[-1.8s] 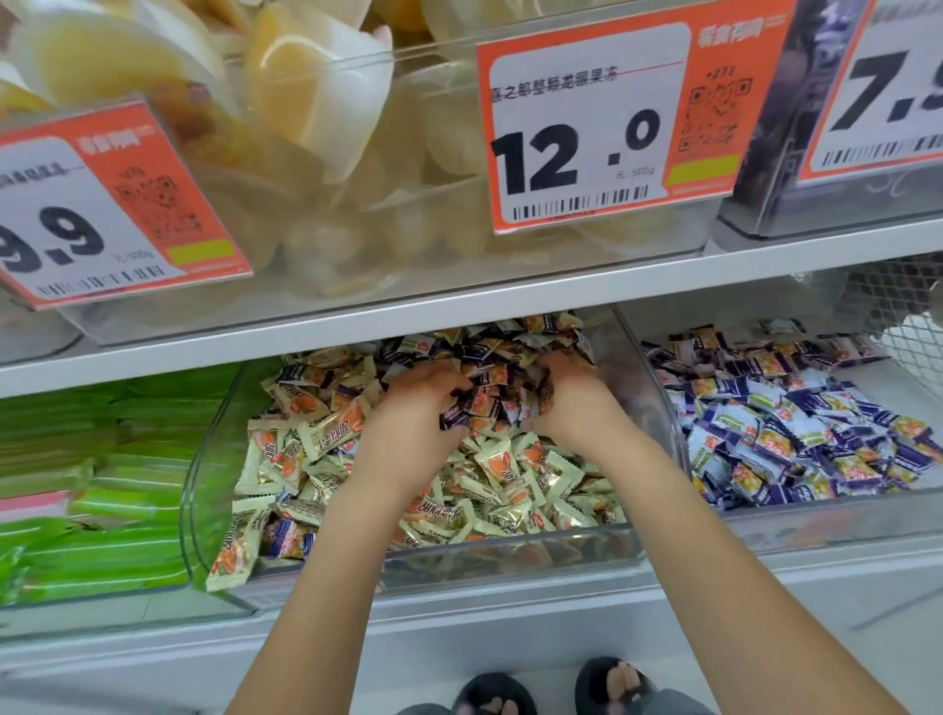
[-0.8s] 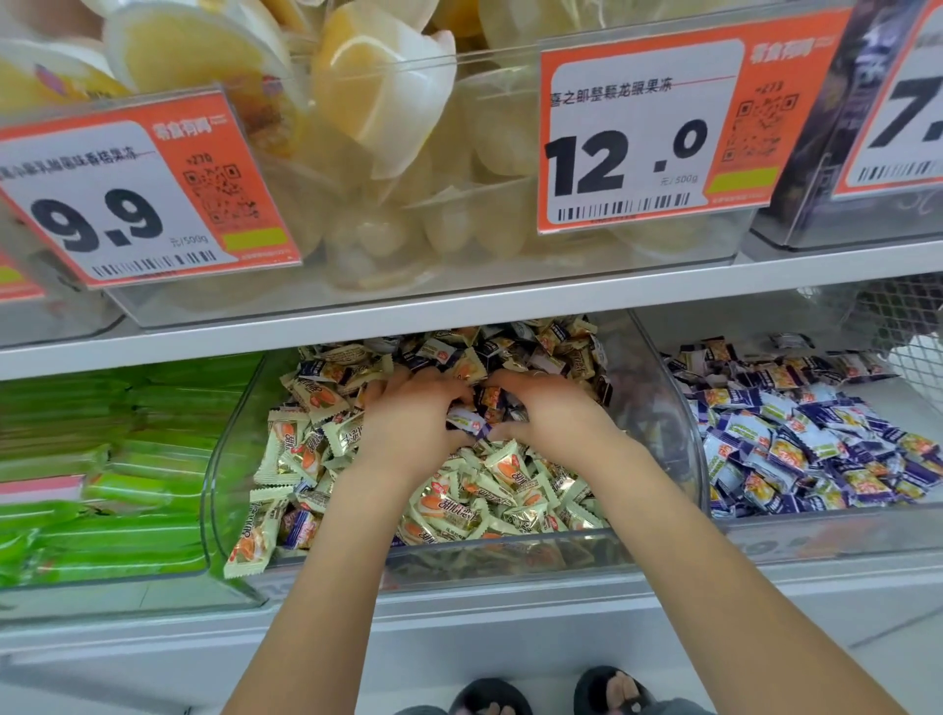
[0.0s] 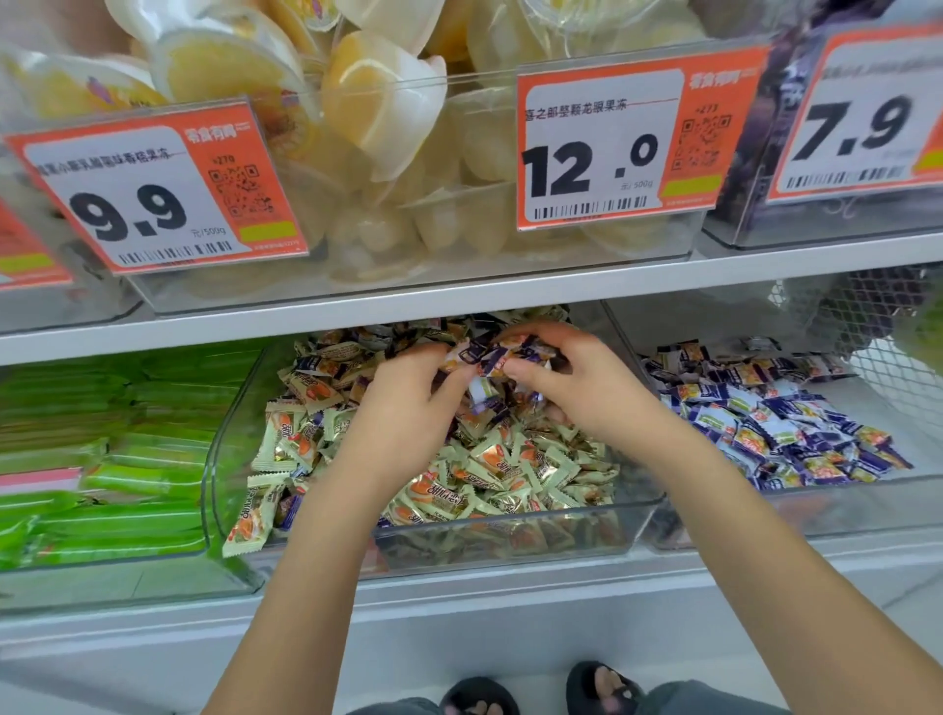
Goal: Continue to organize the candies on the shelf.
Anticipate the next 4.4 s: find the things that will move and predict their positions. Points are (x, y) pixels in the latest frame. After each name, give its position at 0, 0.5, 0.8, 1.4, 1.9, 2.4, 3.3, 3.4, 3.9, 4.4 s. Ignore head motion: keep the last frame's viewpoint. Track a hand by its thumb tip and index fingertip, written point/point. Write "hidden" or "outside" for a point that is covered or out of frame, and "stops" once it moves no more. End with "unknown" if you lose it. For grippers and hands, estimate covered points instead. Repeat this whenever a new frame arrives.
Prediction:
handful of purple-wrapped candies: (522, 357) (736, 346) hidden hidden hidden hidden hidden hidden hidden hidden
handful of purple-wrapped candies: (471, 360) (619, 346) (685, 339) (665, 402) hidden hidden hidden hidden hidden hidden
purple-wrapped candy: hidden hidden hidden hidden hidden hidden (416, 384) (422, 383) (461, 383) (640, 399)
handful of purple-wrapped candies: hidden hidden hidden hidden hidden hidden (473, 397) (476, 395) (523, 377) (762, 361)
left hand: (471, 362)/(457, 393) (624, 337)/(602, 378) (691, 336)/(664, 372) (684, 403)/(670, 355) (488, 419)/(500, 407) (443, 430)/(447, 422) (420, 376)/(426, 358) (430, 373)/(434, 355) (472, 374)/(476, 354) (663, 397)/(672, 364)
right hand: (500, 357)/(496, 335) (723, 350)/(721, 320) (827, 379)/(785, 344) (641, 440)/(638, 372) (641, 320)/(616, 322) (488, 417)/(457, 346) (457, 416)/(446, 376) (459, 413)/(453, 387) (495, 352)/(494, 348) (725, 347)/(721, 340)

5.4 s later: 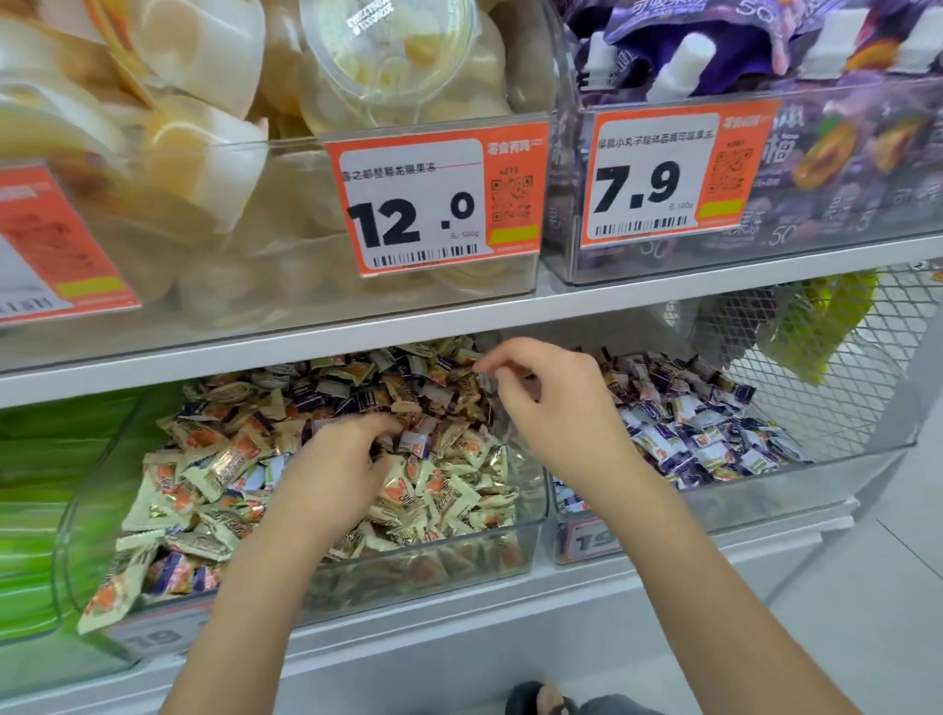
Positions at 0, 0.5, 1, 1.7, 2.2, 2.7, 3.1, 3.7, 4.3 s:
purple-wrapped candy: hidden hidden (322, 427) (431, 384) hidden hidden hidden hidden hidden
handful of purple-wrapped candies: hidden (387, 433) (400, 435) (475, 365) hidden hidden hidden hidden hidden
handful of purple-wrapped candies: hidden hidden hidden hidden hidden hidden (338, 421) (325, 450) (350, 446)
left hand: (391, 452)/(405, 414) (327, 456)/(336, 422) (323, 409)/(313, 401) (440, 389)/(428, 374) (488, 377)/(501, 342) (319, 456)/(331, 422) (255, 474)/(280, 435) (272, 479)/(263, 440) (277, 454)/(267, 453)
right hand: (502, 368)/(472, 368) (379, 458)/(357, 412) (391, 453)/(372, 425) (452, 371)/(455, 349) (616, 377)/(601, 349) (424, 413)/(415, 360) (336, 434)/(329, 394) (302, 470)/(295, 409) (327, 467)/(324, 415)

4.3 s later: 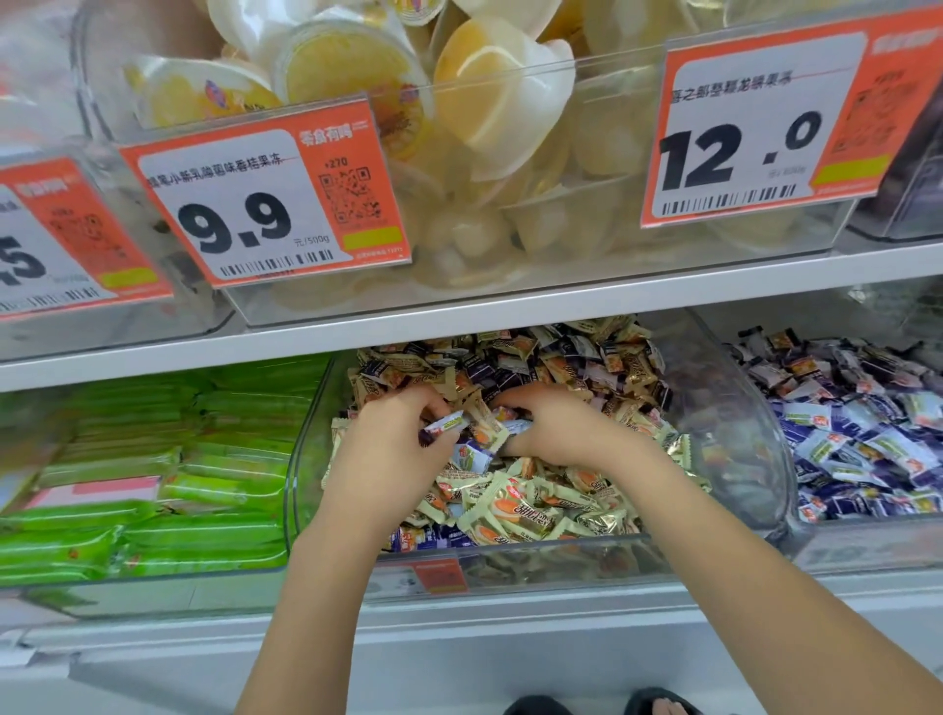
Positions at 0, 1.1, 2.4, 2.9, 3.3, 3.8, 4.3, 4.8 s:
purple-wrapped candy: (445, 425) (751, 401) hidden hidden hidden hidden hidden hidden
handful of purple-wrapped candies: (511, 422) (869, 346) hidden hidden hidden hidden hidden hidden
purple-wrapped candy: hidden hidden hidden (435, 438) (439, 424) (488, 411) (558, 388) (794, 405)
handful of purple-wrapped candies: hidden hidden (475, 432) (473, 439) (482, 440) (544, 390) (626, 394) (877, 388)
left hand: (458, 424)/(451, 422) (767, 410)/(753, 412) (394, 467)/(411, 432) (423, 434)/(401, 460) (459, 421)/(455, 401) (484, 397)/(499, 382) (561, 379)/(572, 370) (787, 394)/(807, 380)
right hand: (492, 440)/(483, 388) (817, 346)/(817, 340) (451, 458)/(448, 397) (443, 468)/(447, 408) (455, 461)/(458, 428) (533, 383)/(532, 370) (611, 385)/(612, 361) (924, 356)/(884, 345)

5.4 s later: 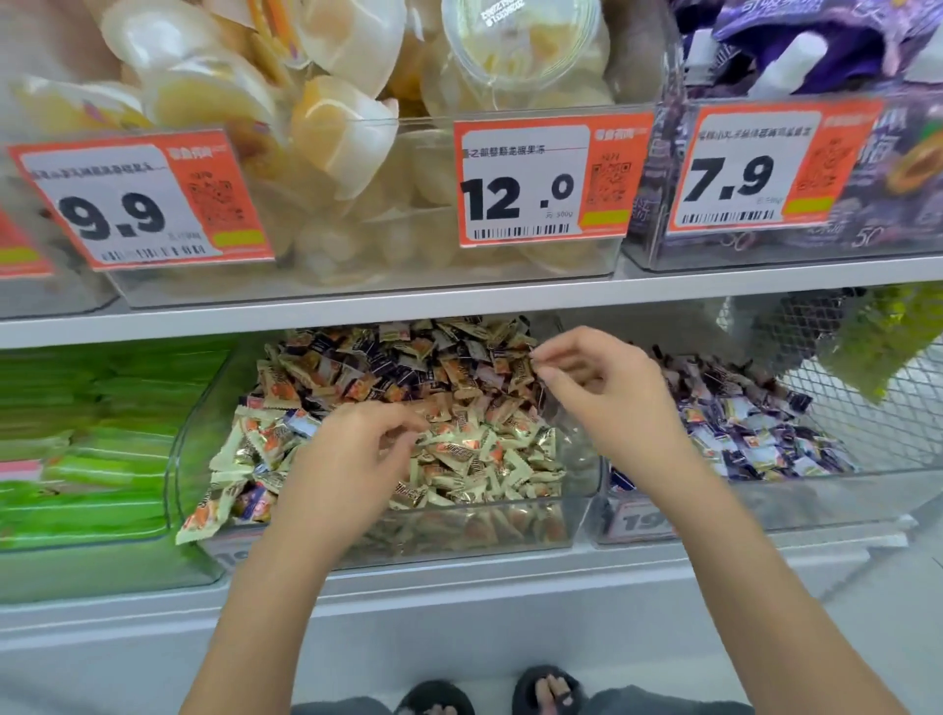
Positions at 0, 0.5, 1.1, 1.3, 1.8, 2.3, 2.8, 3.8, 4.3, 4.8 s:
handful of purple-wrapped candies: hidden hidden (329, 447) (336, 449) (363, 451) (331, 480) (305, 492) (431, 401) (502, 391) (528, 383)
handful of cream-wrapped candies: hidden hidden (290, 489) (289, 454) (296, 433) (293, 441) (292, 437) hidden hidden hidden
left hand: (417, 430)/(436, 422) (271, 479)/(281, 450) (286, 501)/(302, 464) (301, 467)/(298, 447) (299, 432)/(282, 429) (284, 444)/(285, 431) (268, 450)/(279, 440) (393, 426)/(394, 393) (465, 468)/(458, 427) (514, 423)/(486, 341)
right hand: (543, 371)/(531, 361) (372, 452)/(341, 433) (323, 502)/(293, 400) (327, 491)/(305, 412) (365, 470)/(343, 446) (288, 507)/(309, 475) (262, 518)/(270, 492) (415, 349)/(414, 362) (495, 349)/(482, 370) (512, 341)/(501, 358)

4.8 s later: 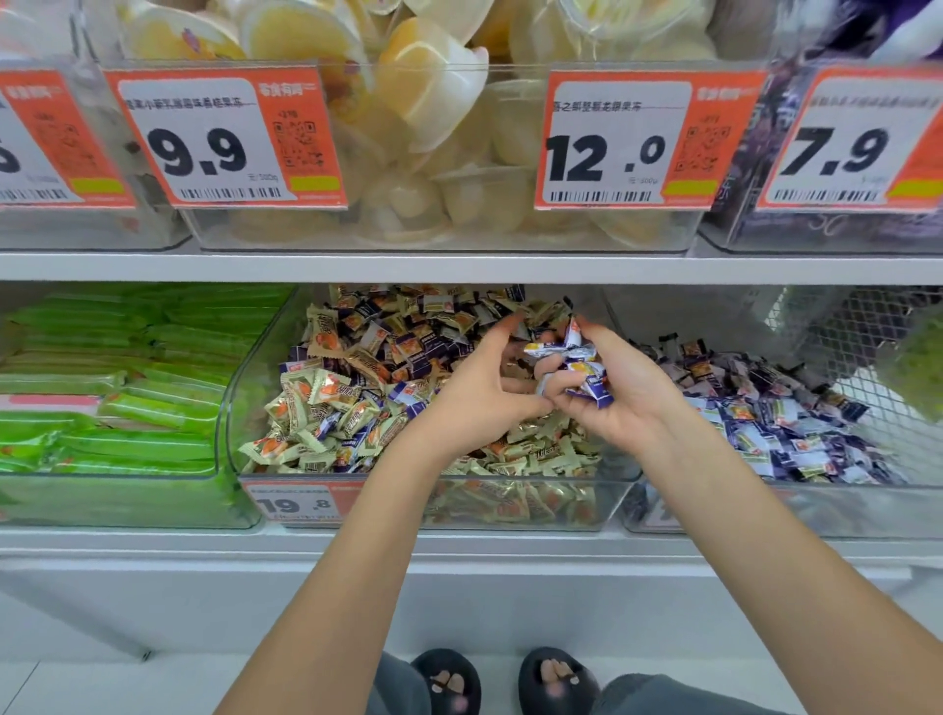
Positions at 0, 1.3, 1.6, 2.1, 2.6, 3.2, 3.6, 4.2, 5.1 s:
handful of purple-wrapped candies: hidden hidden hidden (419, 411) (406, 408) (404, 419) (511, 344) (725, 360) hidden
left hand: (558, 400)/(534, 317) (512, 430)/(529, 422) (394, 420)/(419, 411) (318, 454)/(339, 431) (322, 444)/(344, 425) (344, 430)/(361, 419) (404, 416)/(417, 402) (622, 417)/(633, 391) (494, 403)/(509, 394)
right hand: (562, 318)/(549, 334) (651, 425)/(636, 386) (637, 333)/(613, 329) (402, 448)/(397, 371) (400, 427)/(392, 402) (397, 445)/(393, 416) (494, 324)/(487, 321) (712, 331)/(700, 342) (583, 384)/(596, 375)

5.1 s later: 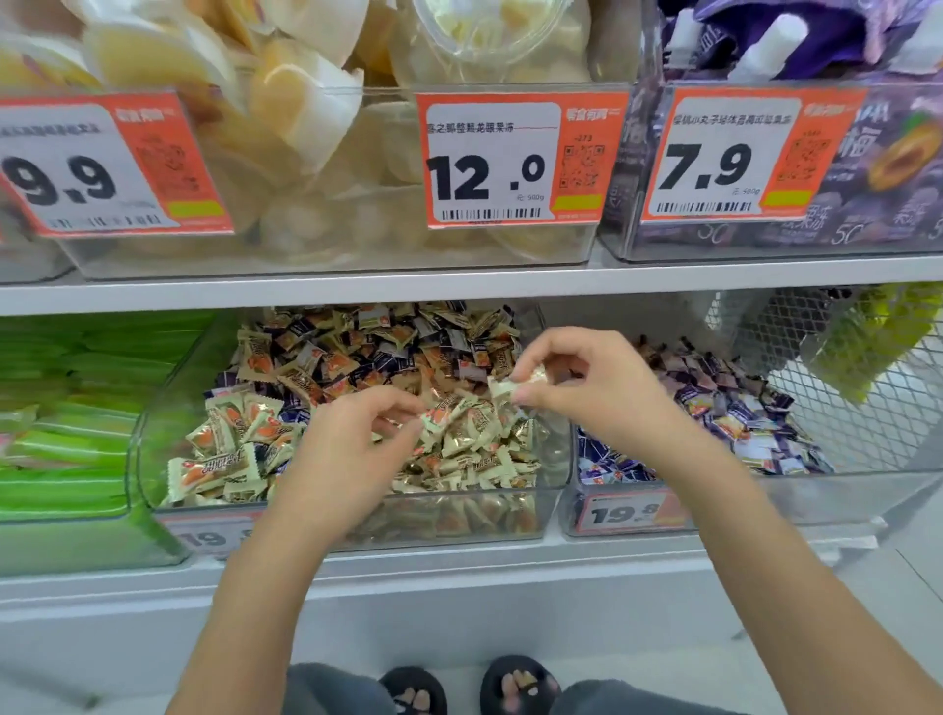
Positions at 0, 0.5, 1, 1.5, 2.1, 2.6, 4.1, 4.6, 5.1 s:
handful of purple-wrapped candies: hidden hidden (201, 408) (201, 408) (260, 425) (264, 444) (280, 392) (337, 373) (565, 328)
cream-wrapped candy: hidden hidden hidden hidden hidden hidden hidden (293, 391) (305, 440)
left hand: (422, 418)/(436, 408) (158, 518)/(162, 496) (195, 496)/(189, 485) (214, 481)/(210, 469) (205, 481)/(209, 472) (206, 482)/(211, 472) (211, 462)/(225, 444) (299, 398)/(298, 429) (310, 444)/(301, 419)
right hand: (505, 395)/(517, 385) (226, 487)/(192, 442) (382, 396)/(307, 388) (371, 422)/(375, 428) (311, 463)/(241, 392) (314, 461)/(255, 439) (272, 406)/(309, 375) (323, 368)/(340, 367) (550, 321)/(580, 317)

